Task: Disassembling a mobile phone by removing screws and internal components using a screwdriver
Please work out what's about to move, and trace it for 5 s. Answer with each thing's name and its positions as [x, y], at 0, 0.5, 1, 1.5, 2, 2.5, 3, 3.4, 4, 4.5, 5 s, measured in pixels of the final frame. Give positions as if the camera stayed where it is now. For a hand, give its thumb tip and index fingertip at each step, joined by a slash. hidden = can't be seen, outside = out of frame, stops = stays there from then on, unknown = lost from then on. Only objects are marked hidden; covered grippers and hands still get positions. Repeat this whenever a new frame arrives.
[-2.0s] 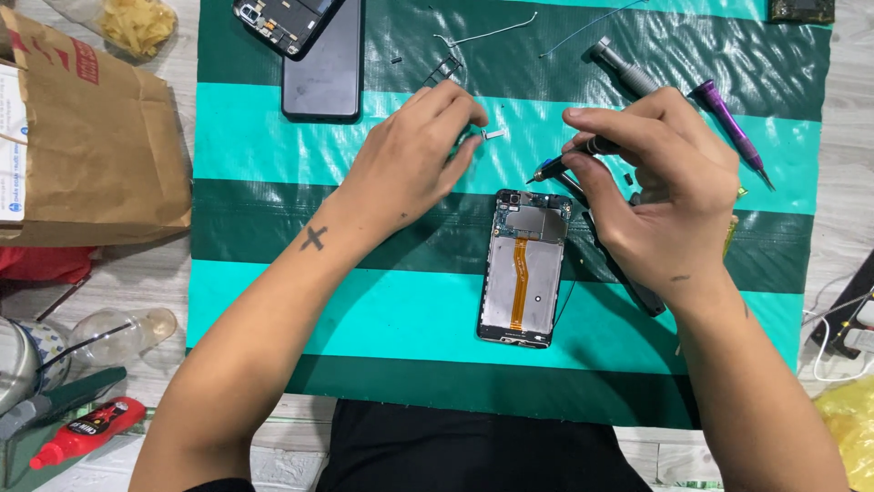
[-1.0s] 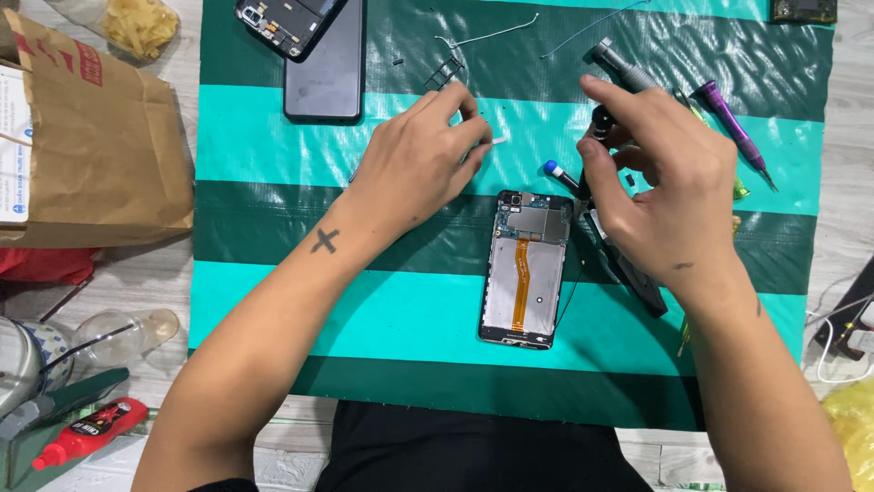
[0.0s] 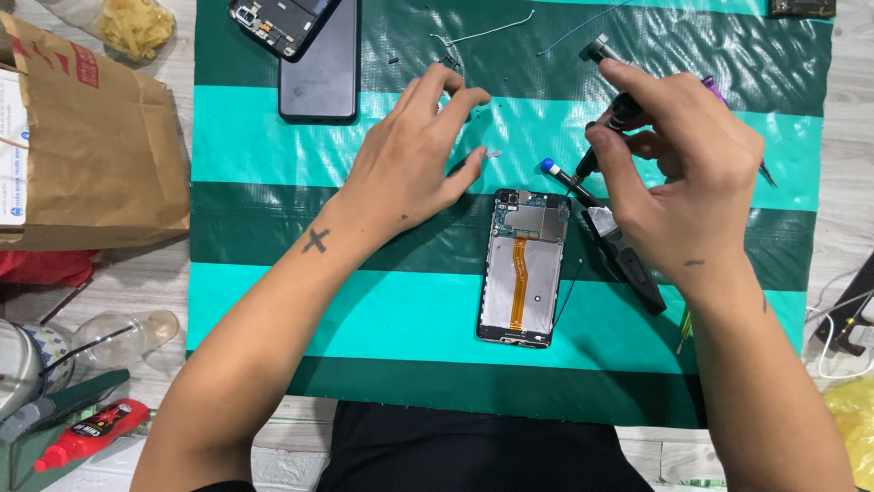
black precision screwdriver: [605, 137] [570, 161] [559, 162] [555, 162] [556, 163] [554, 161] [536, 168] [551, 161] [536, 174] [541, 169] [543, 171]
left hand: [481, 146]/[479, 102] [521, 224]/[520, 188] [516, 223]/[514, 188] [520, 223]/[515, 187] [516, 223]/[515, 190] [516, 223]/[514, 187] [519, 221]/[514, 190] [517, 225]/[513, 189] [513, 220]/[515, 192] [514, 221]/[511, 183] [551, 198]/[548, 141]
right hand: [598, 119]/[607, 69] [554, 149]/[568, 112] [549, 148]/[561, 117] [543, 152]/[553, 121] [538, 150]/[561, 121] [549, 147]/[555, 123] [549, 164]/[527, 140] [544, 151]/[550, 126] [519, 165]/[531, 146] [521, 163]/[530, 150] [529, 162]/[528, 144]

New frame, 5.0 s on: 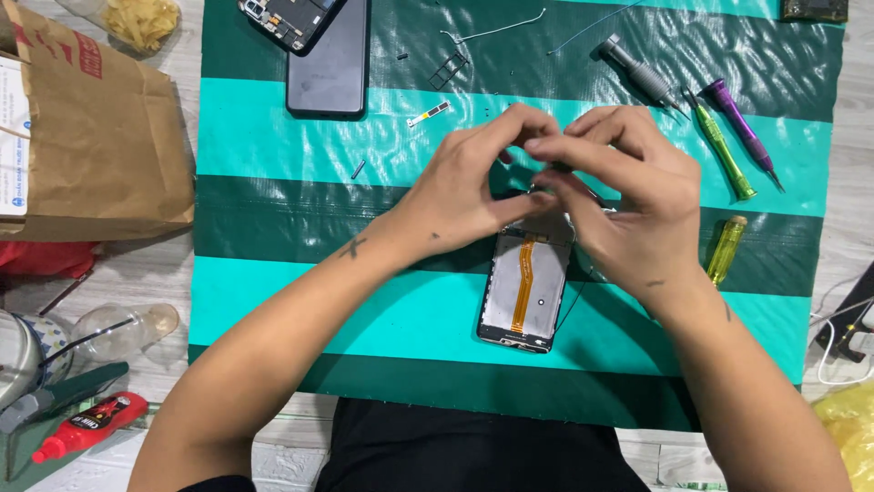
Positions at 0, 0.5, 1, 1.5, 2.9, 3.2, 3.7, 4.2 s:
black precision screwdriver: [553, 171] [558, 159] [541, 183] [548, 172] [553, 205] [555, 194] [568, 184] [568, 194]
small metal cover plate: hidden hidden hidden [515, 204] [515, 204] [512, 203] [532, 197] hidden
left hand: [560, 199]/[559, 140] [555, 190]/[572, 111] [549, 199]/[567, 94] [521, 217]/[513, 193] [510, 207]/[504, 197] [505, 212]/[503, 200] [505, 214]/[502, 202] [521, 209]/[515, 186]
right hand: [539, 162]/[539, 143] [565, 170]/[543, 134] [523, 193]/[532, 152] [555, 172]/[534, 137] [523, 214]/[520, 190] [537, 203]/[532, 195] [549, 193]/[541, 191] [554, 198]/[542, 186]

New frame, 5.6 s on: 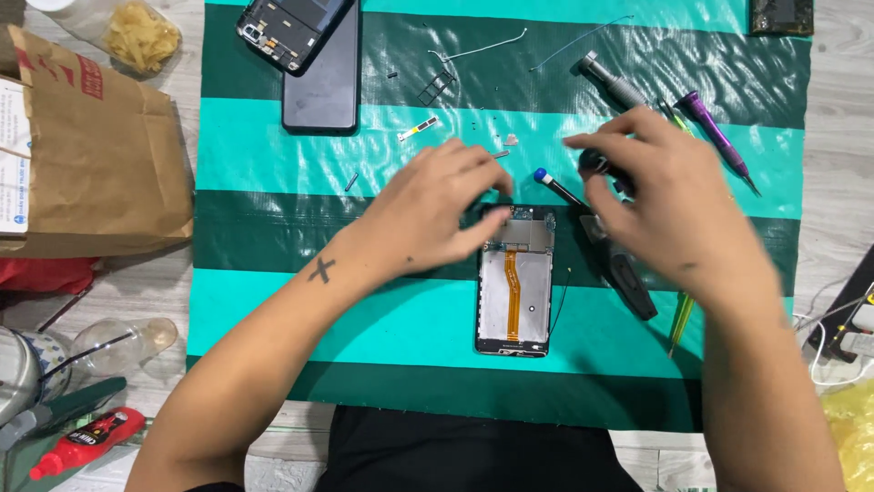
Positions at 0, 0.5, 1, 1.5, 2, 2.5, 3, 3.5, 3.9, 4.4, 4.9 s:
black precision screwdriver: [598, 165] [647, 208] [615, 243] [580, 255] [649, 195] [646, 185] stops
opened phone frame with orange ribbon cable: [515, 280] [514, 283] [508, 285] [505, 283] [506, 285] stops
black-handled pry blade: [620, 272] [620, 272] [620, 272] [620, 272] [620, 272] [604, 253] [511, 243] [516, 248] [522, 248] [530, 240] [520, 234]
left hand: [507, 217]/[503, 196] [513, 259]/[515, 211] [495, 275]/[508, 214] [494, 271]/[504, 212] [489, 265]/[502, 226] [487, 264]/[500, 227] [485, 261]/[484, 238] [485, 261]/[475, 246] [482, 258]/[475, 246] [484, 260]/[479, 249] [490, 264]/[477, 248]
right hand: [589, 175]/[566, 141] [650, 193]/[651, 195] [610, 258]/[595, 221] [556, 266]/[540, 241] [635, 202]/[645, 188] [611, 267]/[616, 243] [521, 256]/[507, 234] [524, 261]/[501, 235] [520, 257]/[505, 234] [521, 249]/[503, 238] [520, 240]/[513, 235]

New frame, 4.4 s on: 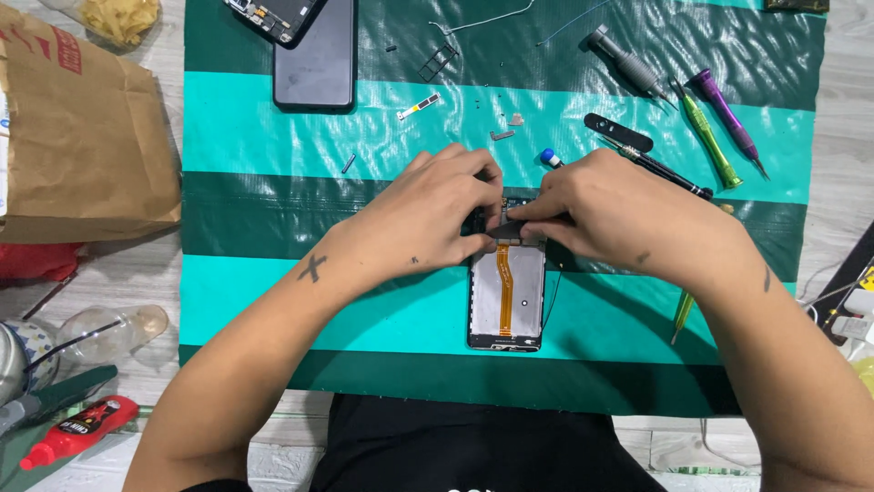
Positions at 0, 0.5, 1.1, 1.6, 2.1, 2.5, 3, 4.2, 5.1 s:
phone motherboard: [512, 217] [512, 217] [512, 217] [512, 217] [512, 217] [512, 217] [512, 217] [534, 238] [531, 243]
black-handled pry blade: [546, 224] [535, 218] [539, 219] [556, 220] [553, 224] [566, 235] [571, 225] [629, 241] [622, 241]
left hand: [489, 245]/[485, 234] [496, 250]/[483, 233] [496, 251]/[481, 242] [495, 249]/[492, 233] [497, 255]/[488, 241] [496, 248]/[498, 240] [497, 255]/[503, 236] [539, 261]/[535, 211] [542, 233]/[539, 218]
right hand: [529, 234]/[510, 222] [528, 224]/[519, 219] [523, 225]/[517, 225] [538, 228]/[521, 219] [532, 236]/[520, 232] [544, 244]/[527, 228] [542, 241]/[531, 228] [594, 250]/[582, 240] [583, 252]/[570, 243]

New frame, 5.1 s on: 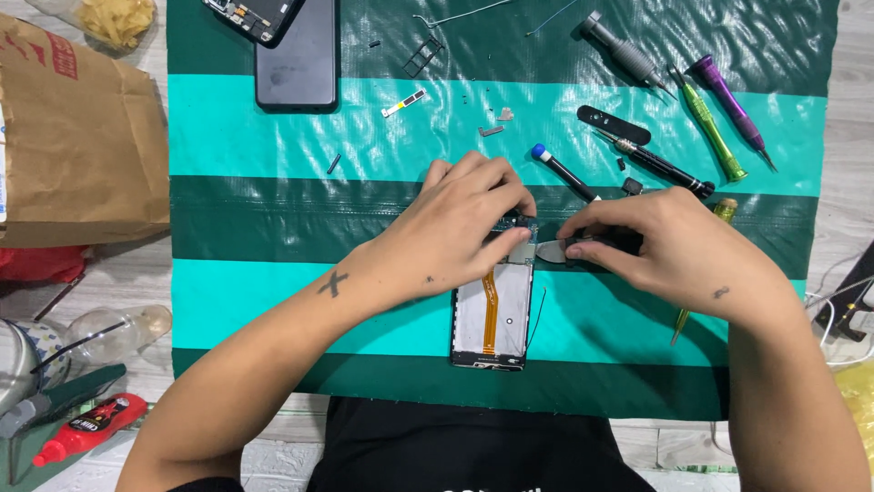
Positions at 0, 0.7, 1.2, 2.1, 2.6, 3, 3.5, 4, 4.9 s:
phone motherboard: [519, 243] [504, 229] [494, 217] [527, 240] [555, 228] [558, 244] [546, 250] [559, 210] [583, 164]
black-handled pry blade: [606, 243] [602, 252] [591, 254] [581, 273] stops
small camera module: hidden hidden hidden hidden [518, 211] [513, 214] [506, 219] [494, 189] [477, 143]
small camera module: hidden hidden hidden hidden hidden hidden hidden [491, 221] [473, 170]
left hand: [528, 234]/[526, 218] [525, 206]/[528, 207] [510, 198]/[513, 187] [531, 211]/[536, 191] [513, 214]/[539, 191] [517, 240]/[533, 226] [505, 196]/[518, 194] [486, 175]/[515, 150] [554, 209]/[546, 215]
right hand: [572, 253]/[559, 242] [570, 267]/[558, 252] [554, 266]/[547, 251] [554, 235]/[543, 189] [602, 237]/[582, 231] [583, 260]/[580, 256] [581, 268]/[568, 257] [577, 215]/[596, 223] [596, 162]/[615, 176]

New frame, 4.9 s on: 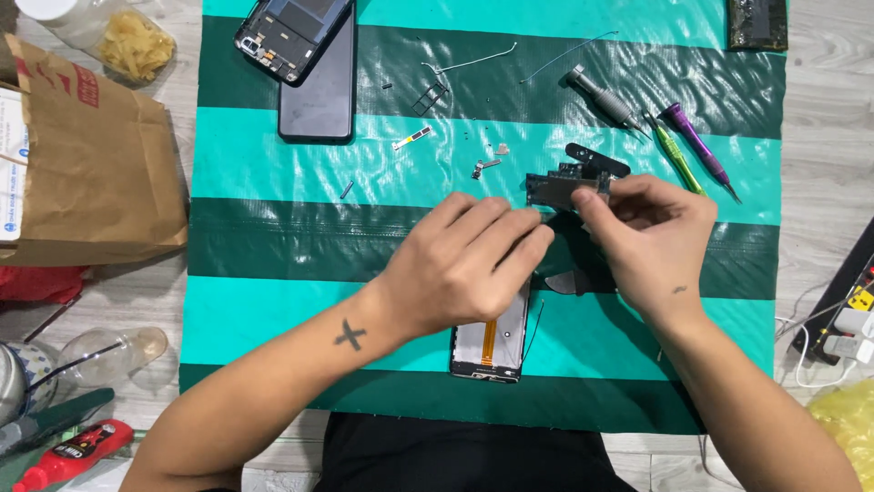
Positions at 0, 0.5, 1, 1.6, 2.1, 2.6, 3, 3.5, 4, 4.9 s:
opened phone frame with orange ribbon cable: [490, 328] [490, 328] [490, 328] [490, 328] [490, 328] [490, 328] [490, 328] [490, 328] [490, 328] [486, 293]
phone motherboard: [568, 190] [557, 196] [558, 227] [537, 227] [539, 231] [549, 247] [545, 241] [542, 238] [527, 201] hidden
small camera module: [472, 194] [464, 171] stops
left hand: [544, 226]/[538, 232] [490, 182]/[482, 154] [518, 235]/[539, 215] [512, 235]/[537, 226] [510, 241]/[536, 228] [516, 255]/[536, 236] [518, 247]/[536, 239] [520, 246]/[532, 198] [498, 196]/[502, 174] [455, 240]/[457, 235]
right hand: [579, 190]/[596, 202] [574, 199]/[588, 206] [557, 233]/[571, 212] [557, 252]/[561, 248] [558, 267]/[559, 260] [563, 254]/[590, 247] [565, 266]/[577, 262] [573, 280]/[564, 272] [566, 228]/[586, 219] [497, 287]/[499, 270]

